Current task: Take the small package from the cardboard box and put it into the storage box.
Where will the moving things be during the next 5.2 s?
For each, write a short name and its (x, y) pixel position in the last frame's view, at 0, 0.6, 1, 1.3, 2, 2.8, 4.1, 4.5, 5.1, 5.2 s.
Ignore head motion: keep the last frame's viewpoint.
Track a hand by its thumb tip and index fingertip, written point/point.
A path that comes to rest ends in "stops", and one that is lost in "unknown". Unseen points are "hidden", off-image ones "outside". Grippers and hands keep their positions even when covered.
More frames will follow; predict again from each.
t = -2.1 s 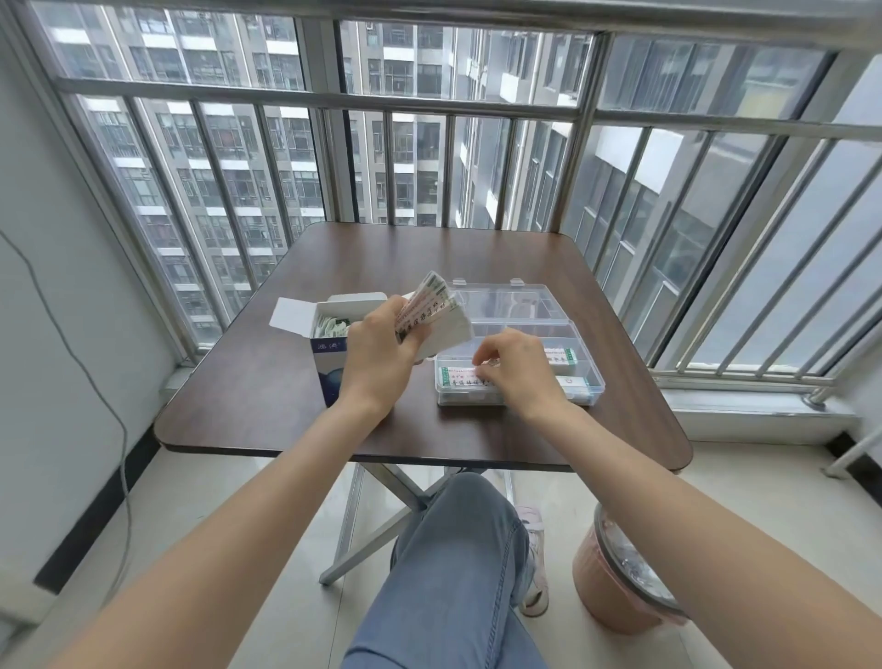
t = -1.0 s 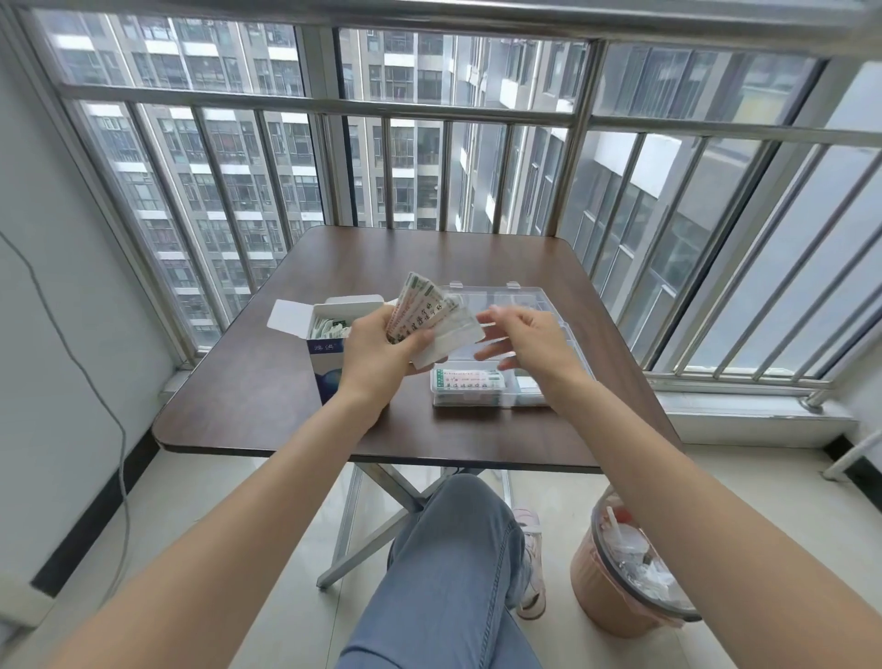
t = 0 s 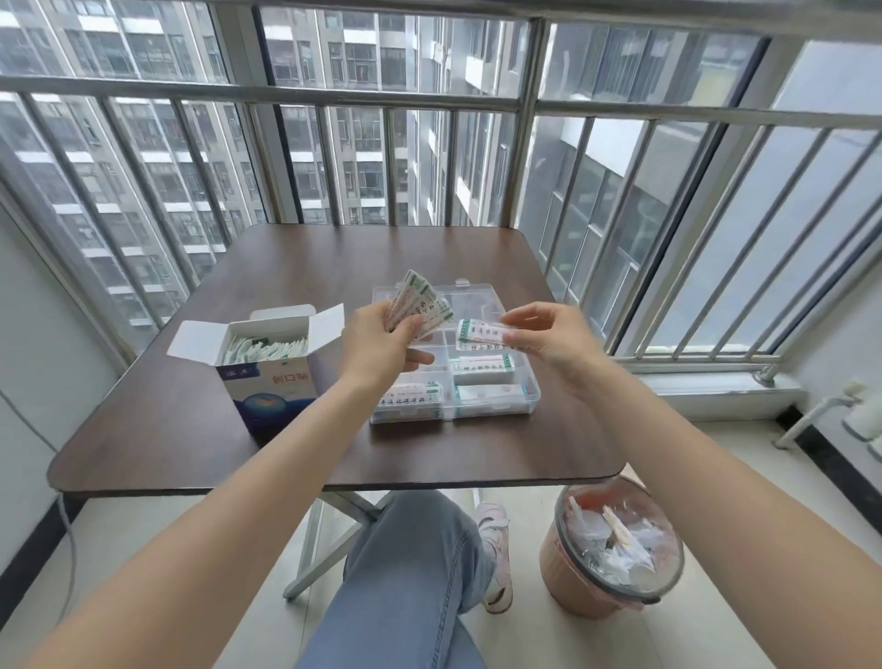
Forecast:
bunch of wrapped bandages: (418, 305) (453, 314) (460, 320) (456, 304) (456, 310) (443, 301) hidden hidden hidden hidden
wrapped bandage: (484, 331) (477, 360) (477, 363) (486, 360) (486, 360) hidden hidden hidden hidden hidden
wrapped bandage: hidden hidden (468, 335) (470, 330) (470, 335) (482, 351) (485, 362) hidden hidden hidden
wrapped bandage: hidden hidden hidden hidden hidden hidden (484, 345) (482, 365) stops
left hand: (416, 315)/(419, 310) (444, 321)/(445, 327) (451, 327)/(443, 338) (458, 317)/(464, 318) (464, 322)/(463, 329) (440, 309)/(443, 323) (472, 335)/(473, 337) (470, 354)/(467, 351) (464, 356)/(459, 354) (462, 356)/(458, 352)
right hand: (503, 342)/(502, 327) (487, 360)/(480, 351) (487, 359)/(483, 353) (484, 321)/(483, 315) (481, 324)/(489, 305) (494, 340)/(500, 338) (502, 329)/(501, 333) (498, 352)/(495, 353) stops

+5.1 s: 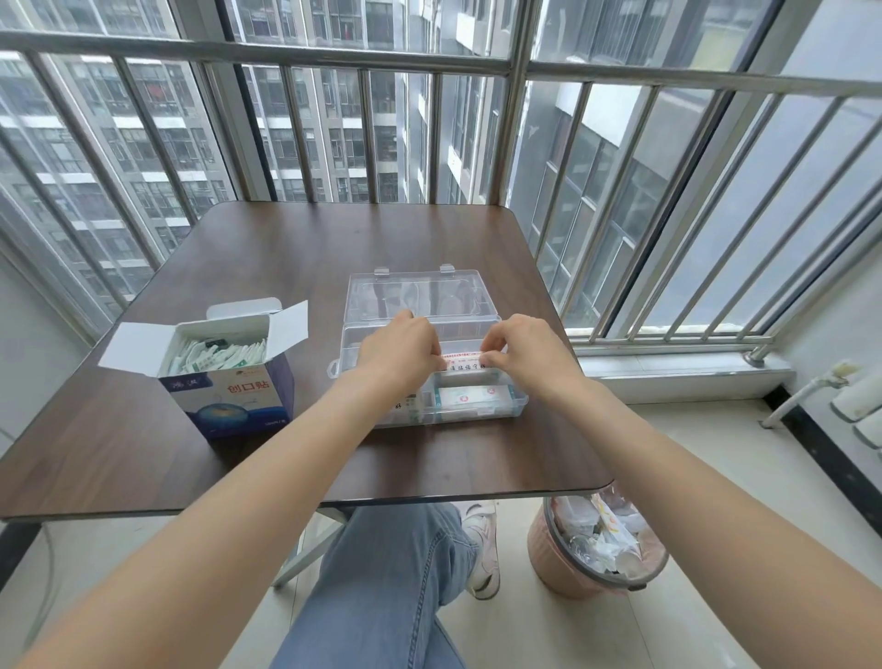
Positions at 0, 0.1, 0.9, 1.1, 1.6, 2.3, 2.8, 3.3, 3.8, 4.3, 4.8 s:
blue and white cardboard box: (229, 382) (229, 382) (229, 382) (229, 389) (209, 416) (204, 427) (211, 422) (221, 416) (225, 412) (242, 394) (233, 384)
bunch of wrapped bandages: hidden hidden hidden hidden hidden hidden hidden hidden hidden (212, 335) (222, 268)
left hand: (444, 354)/(439, 351) (442, 354)/(438, 348) (245, 376)/(230, 290) (216, 400)/(208, 303) (192, 442)/(187, 350) (190, 451)/(188, 359) (190, 449)/(185, 355) (191, 445)/(185, 349) (192, 439)/(187, 343) (196, 403)/(215, 326) (215, 269)/(233, 287)
right hand: (480, 353)/(481, 351) (481, 354)/(481, 352) (274, 332)/(275, 308) (250, 340)/(261, 330) (194, 378)/(180, 364) (191, 412)/(197, 413) (221, 398)/(216, 398) (205, 376)/(186, 366) (176, 370)/(192, 360) (205, 300)/(213, 296) (236, 253)/(224, 240)

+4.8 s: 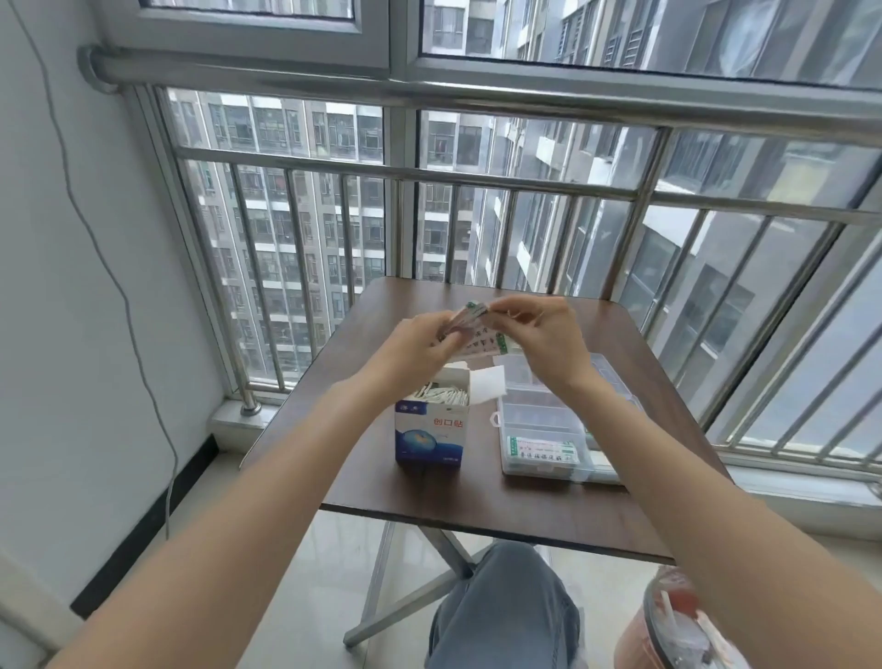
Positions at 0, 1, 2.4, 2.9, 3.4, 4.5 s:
bunch of wrapped bandages: (473, 327) (613, 390) (578, 353) (579, 364) (589, 372) (582, 377)
wrapped bandage: hidden (638, 416) (620, 422) (609, 429) (624, 428) hidden
wrapped bandage: hidden hidden (600, 372) (597, 385) (612, 395) (608, 427)
left hand: (471, 327)/(473, 341) (637, 425)/(623, 405) (583, 372)/(585, 358) (583, 384)/(587, 368) (603, 393)/(603, 381) (587, 387)/(585, 388)
right hand: (485, 318)/(478, 309) (651, 412)/(654, 410) (642, 416)/(639, 409) (628, 418)/(625, 421) (627, 380)/(624, 388) (629, 422)/(628, 419)

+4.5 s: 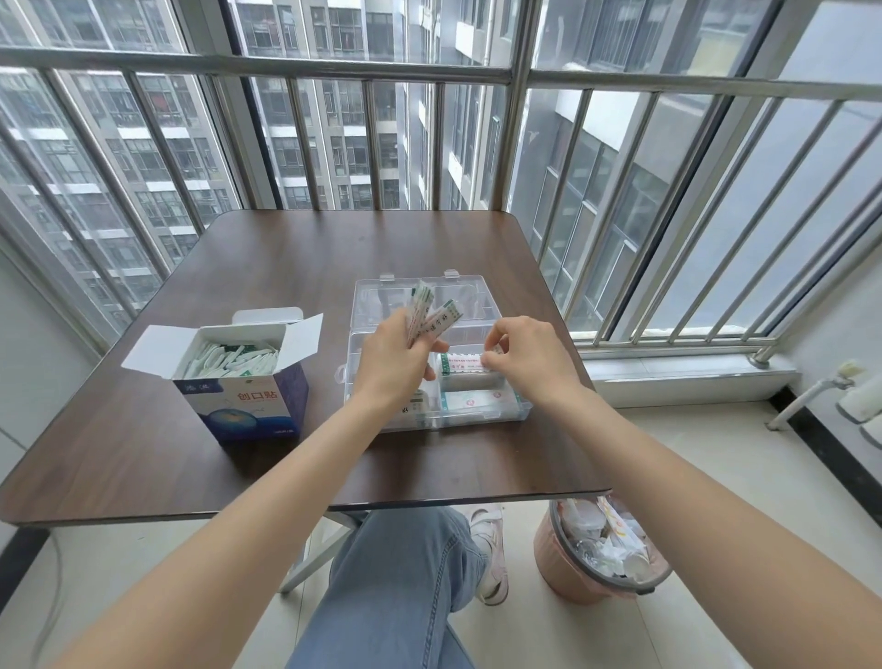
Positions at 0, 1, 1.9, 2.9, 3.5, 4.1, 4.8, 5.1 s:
bunch of wrapped bandages: (426, 313) (422, 309) (430, 314) (455, 316) (455, 320) (448, 323) (457, 333) (442, 308)
wrapped bandage: (440, 320) (460, 334) (468, 358) (478, 363) (478, 363) hidden hidden hidden
wrapped bandage: hidden hidden hidden (483, 347) (504, 336) (472, 360) stops
left hand: (431, 325)/(432, 325) (439, 326)/(450, 331) (442, 337)/(445, 343) (452, 343)/(452, 350) (461, 358)/(456, 353) (453, 355)/(451, 356) (444, 362)/(443, 357) (466, 325)/(455, 344)
right hand: (486, 354)/(486, 351) (476, 326)/(483, 320) (489, 345)/(493, 341) (539, 307)/(534, 319) (521, 326)/(522, 333) (484, 356)/(496, 349) (475, 362)/(486, 357) (476, 363)/(482, 356)

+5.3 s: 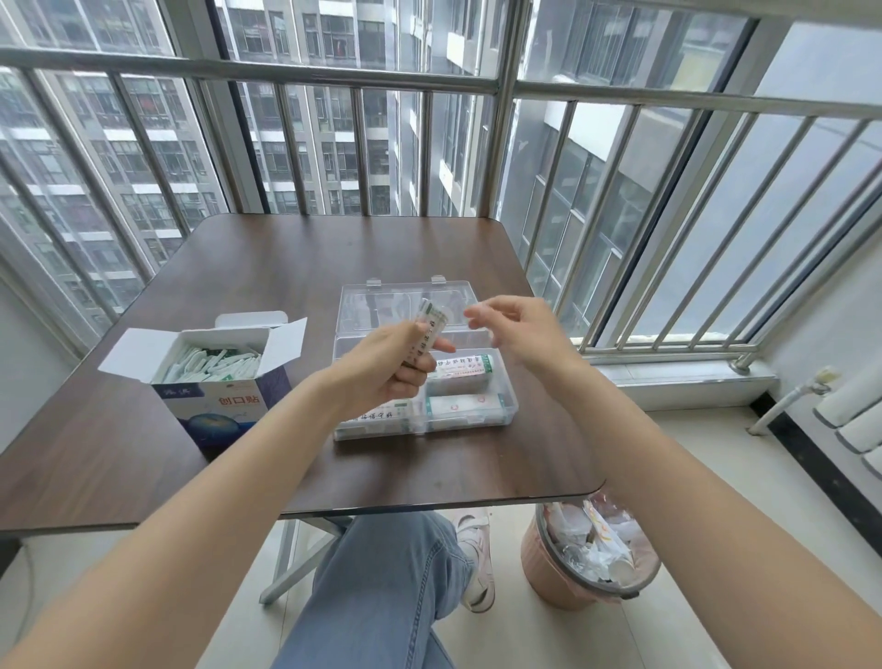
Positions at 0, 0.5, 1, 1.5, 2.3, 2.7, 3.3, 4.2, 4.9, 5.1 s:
bunch of wrapped bandages: (427, 328) (425, 325) (410, 313) (415, 317) (434, 339) (439, 345) (437, 343) (406, 335) (331, 353) (333, 357)
wrapped bandage: hidden (441, 353) (450, 345) (463, 358) (450, 369) (448, 370) (446, 371) (448, 391) stops
left hand: (429, 328)/(454, 352) (435, 339)/(452, 345) (428, 328)/(431, 334) (415, 330)/(421, 335) (427, 351)/(418, 364) (430, 364)/(416, 372) (432, 369)/(426, 367) (404, 333)/(418, 358) (367, 378)/(360, 378) (362, 373)/(355, 385)
right hand: (468, 309)/(463, 316) (461, 340)/(458, 327) (471, 335)/(482, 336) (482, 349)/(476, 341) (465, 358)/(472, 354) (453, 365)/(460, 363) (439, 371)/(456, 366) (429, 341)/(434, 339) (397, 366)/(411, 370) (399, 378)/(410, 372)

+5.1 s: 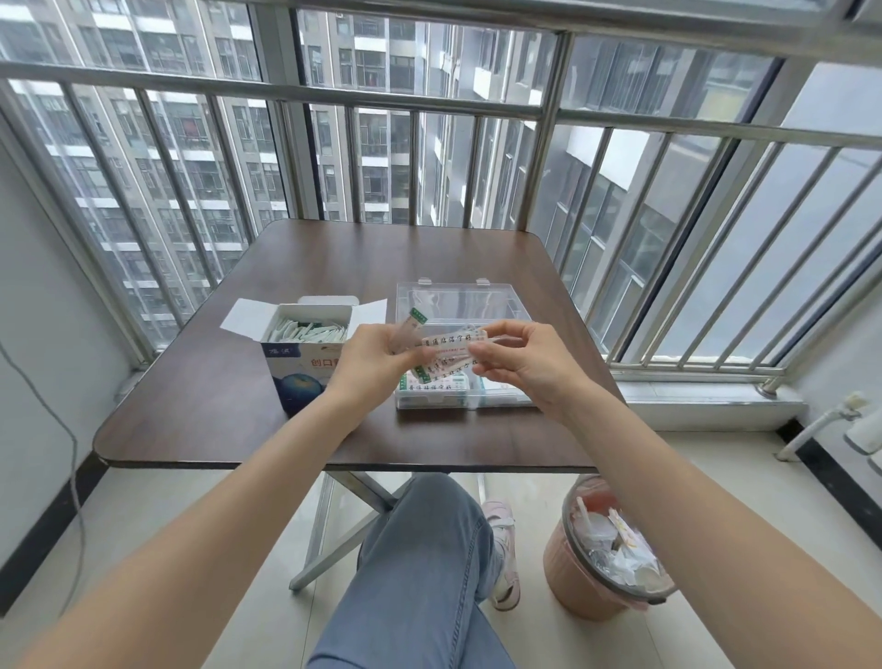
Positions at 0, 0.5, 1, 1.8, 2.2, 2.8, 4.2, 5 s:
wrapped bandage: (451, 352) (449, 362) (443, 364) (428, 378) (441, 383) (440, 382) hidden hidden
wrapped bandage: hidden hidden (413, 347) (420, 367) (433, 349) (443, 360) (441, 381) (432, 383)
left hand: (433, 346)/(425, 356) (431, 354)/(428, 370) (419, 354)/(426, 352) (408, 375)/(412, 381) (425, 357)/(420, 360) (424, 349)/(430, 351) (419, 373)/(427, 372) (396, 339)/(405, 328)
right hand: (468, 348)/(479, 342) (469, 364)/(477, 355) (461, 363)/(461, 362) (443, 375)/(443, 373) (443, 372)/(442, 366) (457, 359)/(453, 356) (452, 375)/(450, 375) (443, 323)/(438, 326)

